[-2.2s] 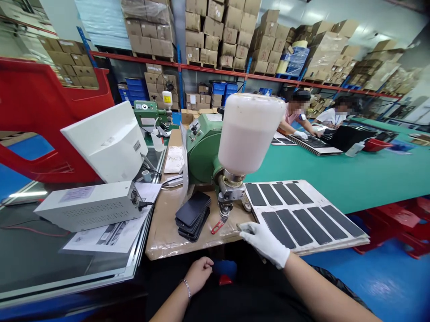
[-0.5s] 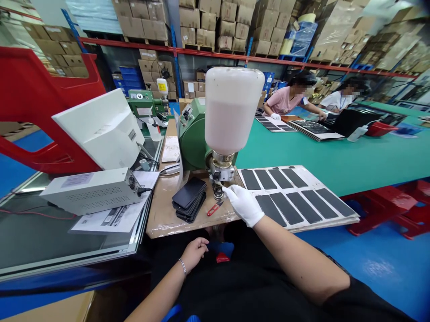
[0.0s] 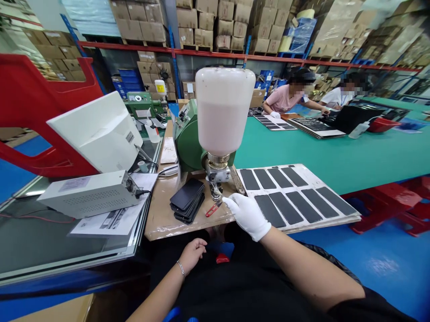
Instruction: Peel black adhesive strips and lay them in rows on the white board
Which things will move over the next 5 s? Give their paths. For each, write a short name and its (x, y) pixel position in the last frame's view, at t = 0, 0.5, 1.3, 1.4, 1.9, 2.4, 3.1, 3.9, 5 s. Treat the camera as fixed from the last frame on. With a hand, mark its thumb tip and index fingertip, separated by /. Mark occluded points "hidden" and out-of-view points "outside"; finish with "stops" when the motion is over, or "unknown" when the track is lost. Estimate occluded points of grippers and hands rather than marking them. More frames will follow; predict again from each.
thin metal tweezers: (220, 197) (224, 189) (218, 189) (216, 188) (217, 187) (216, 186) (217, 186) (213, 186) hidden
left hand: (203, 251)/(207, 246) (204, 250)/(207, 245) (205, 250)/(208, 246) (205, 250)/(208, 246) (205, 250)/(208, 246) (206, 249)/(208, 245) (204, 251)/(208, 245) (205, 248)/(208, 244) (190, 196)/(188, 194)
right hand: (224, 198)/(228, 208) (224, 191)/(224, 192) (222, 192)/(226, 195) (222, 192)/(225, 194) (223, 192)/(225, 191) (224, 189)/(225, 192) (224, 190)/(226, 194) (222, 189)/(226, 199) (222, 188)/(225, 187)

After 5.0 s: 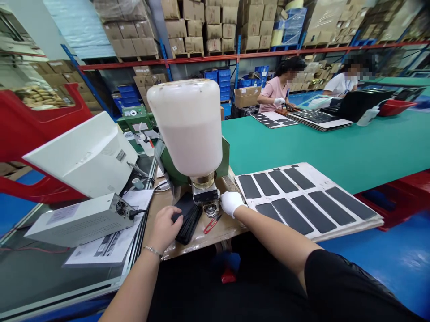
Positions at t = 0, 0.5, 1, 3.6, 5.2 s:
black rectangular strip: (184, 208) (183, 206) (207, 274) (180, 251) (159, 247)
left hand: (182, 217)/(181, 214) (187, 210)/(179, 208) (201, 272)/(211, 262) (176, 230)/(178, 222) (134, 249)/(144, 255)
right hand: (219, 202)/(223, 200) (228, 229)/(226, 224) (210, 263)/(203, 232) unknown

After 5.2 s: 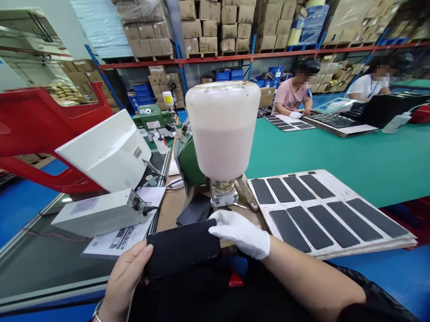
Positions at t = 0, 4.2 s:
black rectangular strip: (183, 248) outside
white board with black strips: (322, 210) (351, 207)
right hand: (208, 231)/(205, 231) outside

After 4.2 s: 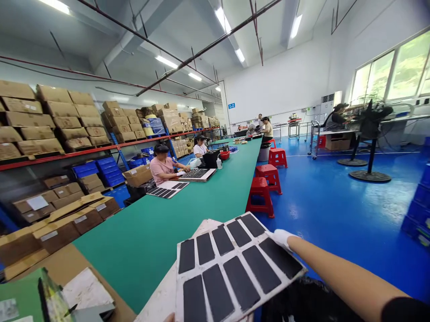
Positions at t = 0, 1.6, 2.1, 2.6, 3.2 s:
white board with black strips: (232, 267) (97, 256) stops

